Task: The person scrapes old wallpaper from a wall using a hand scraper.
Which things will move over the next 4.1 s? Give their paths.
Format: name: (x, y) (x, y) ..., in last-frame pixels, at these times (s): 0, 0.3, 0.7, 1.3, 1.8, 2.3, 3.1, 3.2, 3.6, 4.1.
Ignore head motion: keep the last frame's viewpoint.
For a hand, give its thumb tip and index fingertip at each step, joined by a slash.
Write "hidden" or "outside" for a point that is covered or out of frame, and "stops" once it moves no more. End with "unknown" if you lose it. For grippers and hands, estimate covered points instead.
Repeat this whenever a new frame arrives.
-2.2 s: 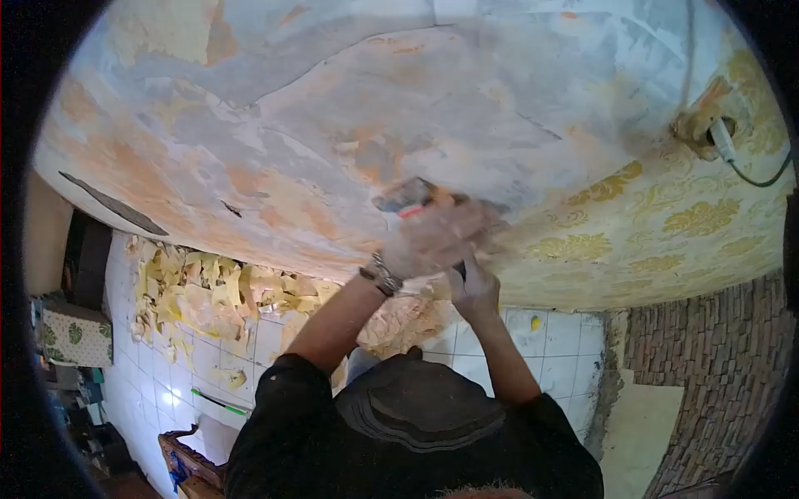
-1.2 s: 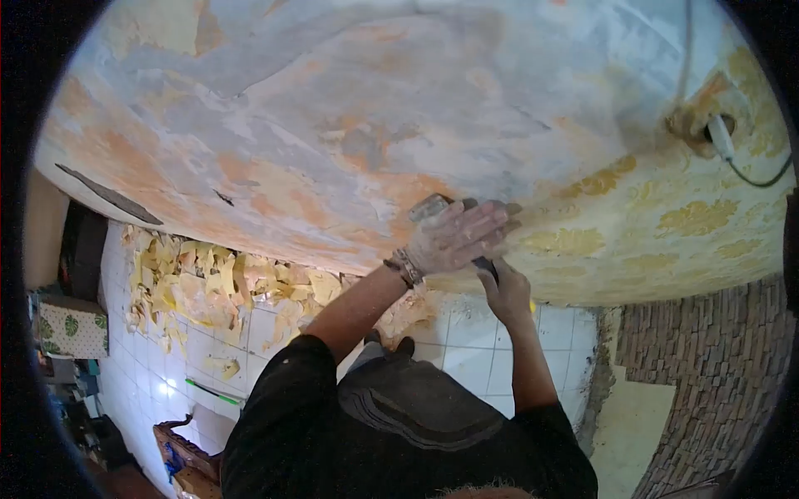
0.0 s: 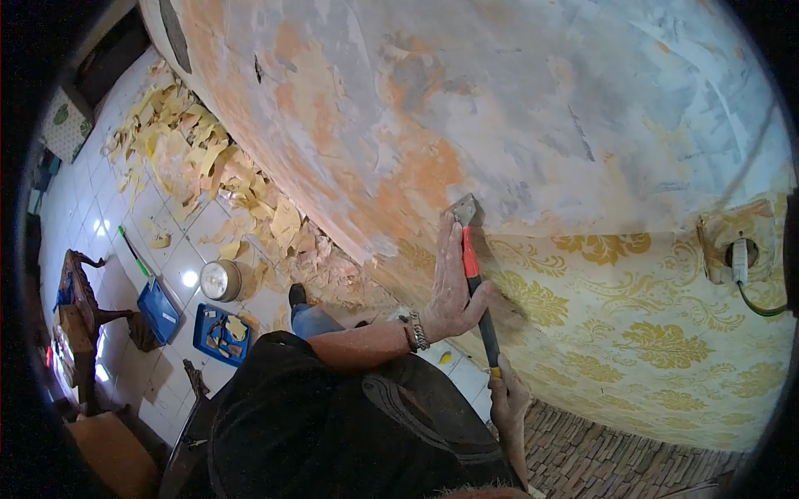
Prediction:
long-handled scraper with red neck and yellow grip: (476, 287) (479, 290) (475, 288) (464, 267) (464, 246) (437, 221) (451, 228) (461, 236) (414, 195) (440, 249)
left hand: (486, 282)/(457, 227) (488, 282)/(462, 231) (477, 272)/(450, 223) (465, 252)/(431, 200) (470, 239)/(434, 176) (429, 189)/(392, 136) (438, 198)/(407, 144) (449, 209)/(421, 150) (411, 163)/(369, 114) (438, 232)/(404, 185)
right hand: (494, 378)/(499, 358) (496, 375)/(501, 354) (495, 365)/(498, 344) (487, 353)/(491, 334) (491, 350)/(496, 327) (476, 313)/(479, 288) (487, 316)/(488, 290) (492, 328)/(492, 303) (463, 287)/(464, 257) (479, 332)/(483, 312)

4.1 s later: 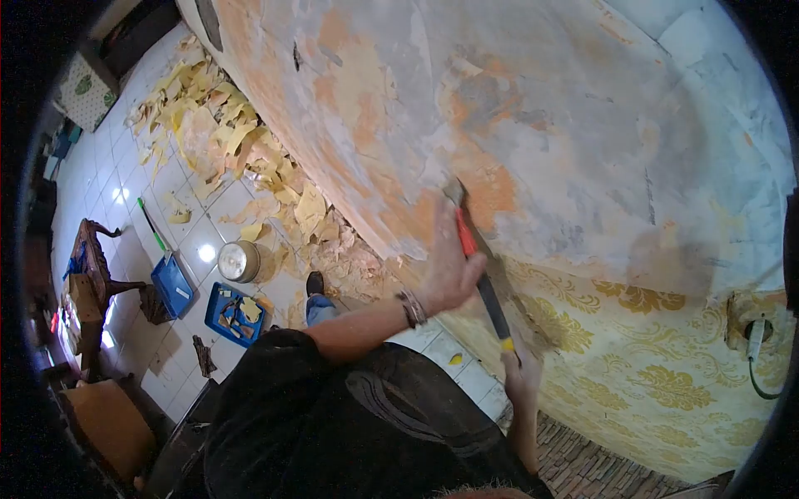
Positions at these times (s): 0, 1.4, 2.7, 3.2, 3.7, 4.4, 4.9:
long-handled scraper with red neck and yellow grip: (477, 268) (418, 250) (397, 233) (410, 238) (436, 267) (448, 287) (410, 272)
left hand: (478, 254)/(449, 201) (410, 222)/(388, 193) (388, 201)/(369, 179) (398, 206)/(376, 177) (425, 235)/(401, 207) (444, 266)/(422, 239) (366, 282)/(358, 263)
right hand: (503, 352)/(509, 332) (448, 322)/(453, 298) (431, 301)/(433, 279) (447, 307)/(450, 288) (468, 333)/(471, 314) (478, 348)/(483, 332) (435, 315)/(437, 299)

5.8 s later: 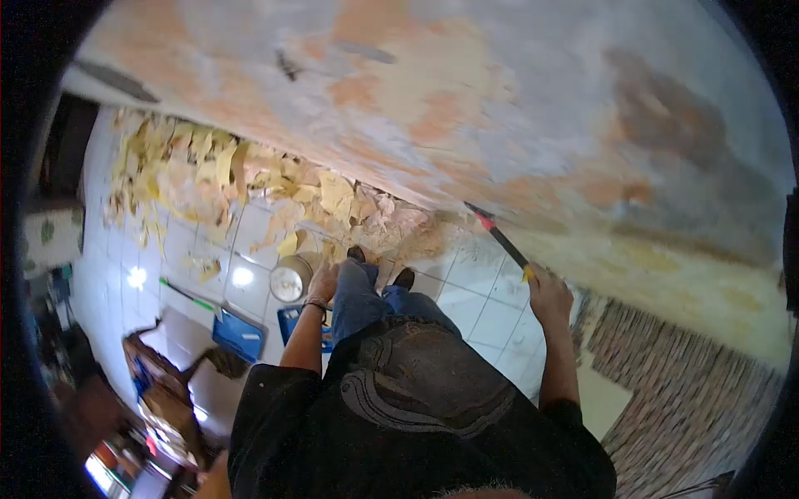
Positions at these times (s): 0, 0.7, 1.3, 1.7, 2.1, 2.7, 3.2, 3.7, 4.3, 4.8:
long-handled scraper with red neck and yellow grip: (499, 237) (433, 248) (454, 235) (449, 225) (428, 226) (409, 230) (408, 224) (424, 249) (426, 261) (496, 238)
left hand: (339, 268)/(333, 256) (437, 230)/(436, 232) (460, 240)/(457, 239) (452, 227)/(452, 225) (430, 228)/(432, 227) (414, 234)/(415, 232) (416, 235)/(418, 229) (374, 289)/(390, 281) (411, 246)/(421, 237) (465, 216)/(467, 222)
right hand: (527, 276)/(529, 262) (424, 314)/(421, 308) (356, 271)/(357, 269) (321, 275)/(317, 272) (321, 278)/(314, 277) (385, 227)/(388, 229) (379, 230)/(378, 224) (383, 235)/(386, 233) (404, 267)/(406, 268) (473, 255)/(474, 252)

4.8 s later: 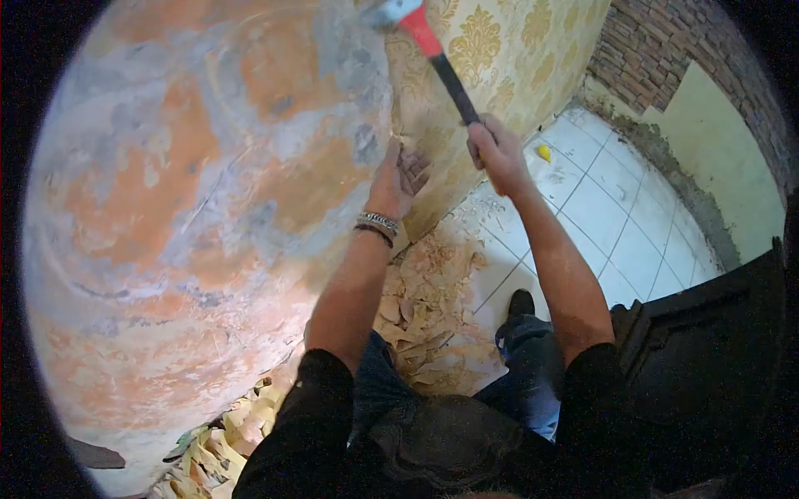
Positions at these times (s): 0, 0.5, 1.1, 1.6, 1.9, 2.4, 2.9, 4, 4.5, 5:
long-handled scraper with red neck and yellow grip: (444, 71) (448, 101) (471, 113) (484, 115) (478, 113) (468, 128) (462, 131) (400, 210) (421, 200) (455, 157)
left hand: (398, 140)/(415, 146) (405, 155)/(412, 161) (401, 253)/(394, 247) (383, 113)/(420, 118) (394, 120)/(407, 127) (398, 286)/(391, 284) (441, 172)/(433, 147) (372, 261)/(361, 222) (399, 167)/(397, 170) (399, 158)/(411, 154)
right hand: (471, 129)/(468, 135) (474, 119)/(472, 132) (503, 136)/(507, 147) (515, 135)/(521, 142) (512, 134)/(517, 139) (507, 140)/(521, 143) (508, 144)/(527, 143) (394, 178)/(386, 186) (419, 210)/(415, 188) (468, 176)/(455, 161)

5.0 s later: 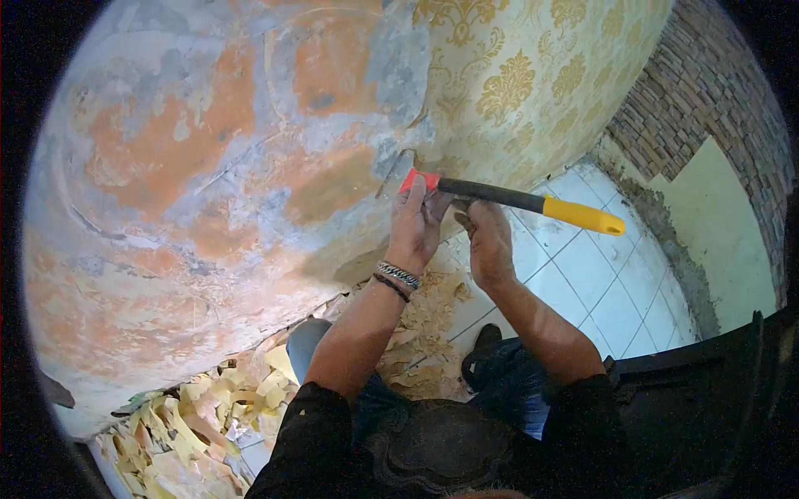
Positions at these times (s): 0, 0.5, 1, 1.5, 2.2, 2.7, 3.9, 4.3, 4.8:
long-handled scraper with red neck and yellow grip: (468, 188) (498, 118) (471, 92) (459, 88) (437, 101) (458, 113) (469, 121) (461, 123) (472, 128)
left hand: (416, 178)/(428, 177) (451, 217)/(453, 214) (406, 170)/(411, 169) (409, 223)/(409, 214) (410, 224)/(406, 217) (415, 228)/(411, 221) (426, 192)/(427, 213) stops
right hand: (477, 209)/(467, 193) (529, 73)/(517, 96) (453, 64)/(458, 87) (437, 65)/(443, 84) (418, 86)/(419, 102) (438, 92)/(442, 107) (437, 106)/(439, 120) (438, 103)/(440, 125) (442, 109)/(448, 122)

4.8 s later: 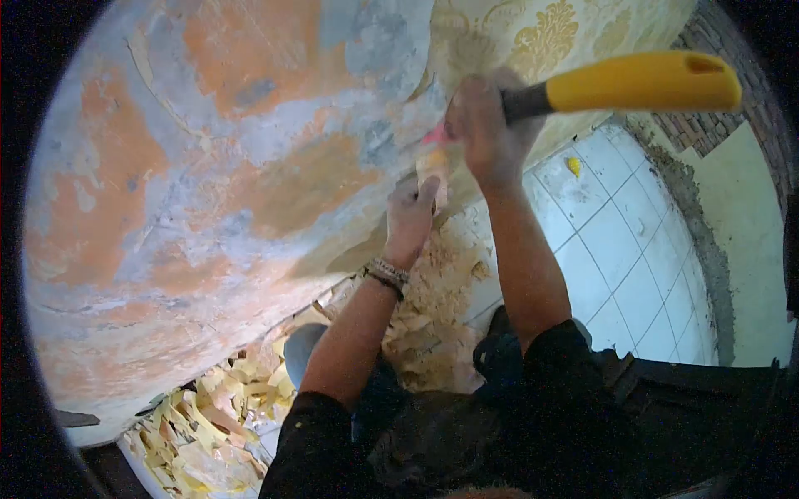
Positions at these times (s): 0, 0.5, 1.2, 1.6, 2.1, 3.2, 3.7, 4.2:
long-handled scraper with red neck and yellow grip: (506, 107) (500, 104) (478, 111) (489, 110) (469, 118) (508, 95) (471, 149) (471, 154)
torn strip of wallpaper: (433, 173) (434, 178) (432, 184) (431, 185) (430, 195) (440, 191) (426, 201) (425, 205)
left hand: (434, 180)/(432, 206) (435, 183)/(438, 203) (433, 190)/(438, 202) (431, 194)/(431, 210) (428, 205)/(426, 224) (441, 190)/(437, 203) (417, 198)/(418, 211) (416, 204)/(412, 209)
right hand: (458, 76)/(468, 96) (450, 82)/(456, 97) (443, 93)/(447, 108) (439, 86)/(449, 104) (435, 97)/(443, 119) (476, 72)/(475, 90) (424, 133)/(431, 151) (429, 143)/(435, 152)

